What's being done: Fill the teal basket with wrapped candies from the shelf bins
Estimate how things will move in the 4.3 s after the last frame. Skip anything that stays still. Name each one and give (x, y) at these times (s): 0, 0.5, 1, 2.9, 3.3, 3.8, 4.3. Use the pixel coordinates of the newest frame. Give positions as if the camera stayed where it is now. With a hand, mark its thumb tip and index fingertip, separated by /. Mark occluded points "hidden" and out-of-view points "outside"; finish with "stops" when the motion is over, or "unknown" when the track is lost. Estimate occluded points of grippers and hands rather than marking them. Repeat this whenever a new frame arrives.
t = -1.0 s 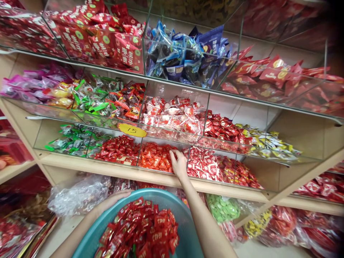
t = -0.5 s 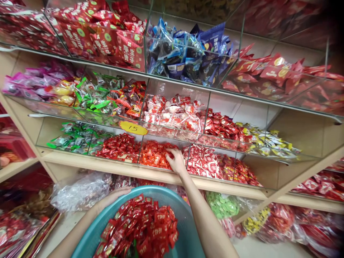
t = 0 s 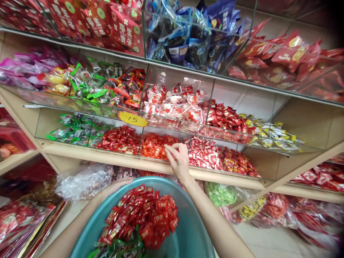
orange-red wrapped candy: (166, 148) (174, 201) (176, 211) hidden hidden hidden hidden
orange-red wrapped candy: hidden hidden hidden (178, 150) (168, 192) (170, 194) hidden
right hand: (167, 152)/(164, 147) (177, 200)/(177, 205) (181, 214)/(178, 217) (179, 151)/(179, 153) (170, 189)/(172, 197) (171, 187)/(174, 190) (168, 153)/(171, 149)

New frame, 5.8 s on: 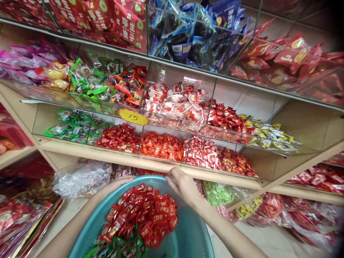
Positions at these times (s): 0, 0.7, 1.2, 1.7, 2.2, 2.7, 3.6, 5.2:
orange-red wrapped candy: hidden (172, 152) (170, 178) (166, 195) hidden hidden hidden hidden
orange-red wrapped candy: hidden hidden hidden hidden (165, 153) (172, 157) (169, 197) hidden
right hand: (168, 179)/(169, 178) (172, 156)/(175, 151) (173, 184)/(173, 181) (171, 195)/(168, 190) (166, 156)/(165, 155) (174, 155)/(172, 156) (176, 197)/(173, 197) (161, 197)/(161, 200)

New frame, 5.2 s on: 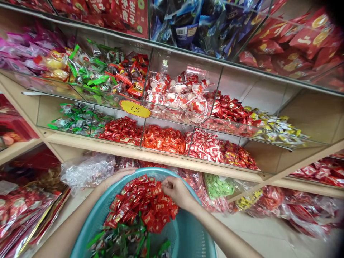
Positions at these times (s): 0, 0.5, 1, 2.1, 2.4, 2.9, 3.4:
orange-red wrapped candy: hidden hidden hidden hidden (160, 141) (159, 151) (160, 184)
right hand: (163, 187)/(163, 190) (161, 198)/(159, 200) (162, 201)/(159, 204) (163, 144)/(161, 140) (158, 142)/(159, 140) (162, 148)/(163, 152) (161, 182)/(161, 185)

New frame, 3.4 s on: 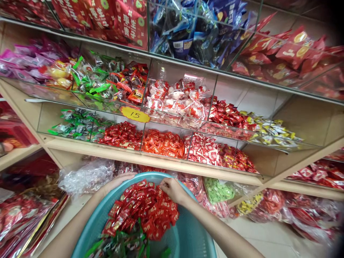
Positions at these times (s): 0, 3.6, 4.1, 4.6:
teal plastic basket: (145, 221) (145, 211) (143, 213) (144, 215)
right hand: (161, 186)/(161, 190) (165, 148)/(165, 149) (165, 150)/(165, 152) (170, 145)/(169, 148)

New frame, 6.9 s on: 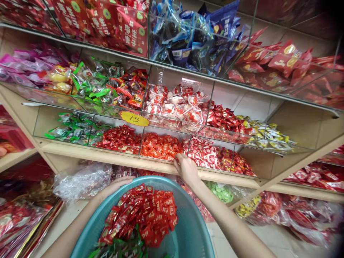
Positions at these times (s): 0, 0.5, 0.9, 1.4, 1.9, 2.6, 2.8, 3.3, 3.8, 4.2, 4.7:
orange-red wrapped candy: hidden hidden (179, 147) (170, 186) (168, 190) hidden hidden hidden hidden hidden hidden
orange-red wrapped candy: hidden hidden hidden hidden hidden hidden hidden (172, 150) (173, 161) (166, 190) (169, 189)
right hand: (176, 160)/(175, 160) (176, 155)/(176, 155) (182, 153)/(179, 153) (173, 179)/(174, 182) (172, 184)/(171, 187) (173, 164)/(172, 167) (174, 153)/(173, 153) (174, 152)/(173, 150) (172, 163)/(171, 162) (169, 192)/(166, 189) (173, 192)/(170, 188)

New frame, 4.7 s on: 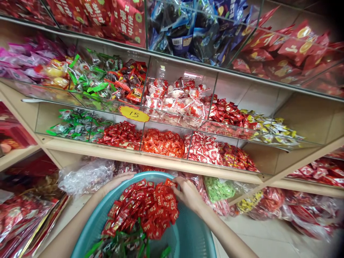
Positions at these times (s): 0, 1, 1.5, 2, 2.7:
right hand: (174, 187)/(171, 183) (163, 238)/(163, 235) (153, 215)/(154, 215) (153, 208)/(155, 208) (168, 143)/(167, 139)

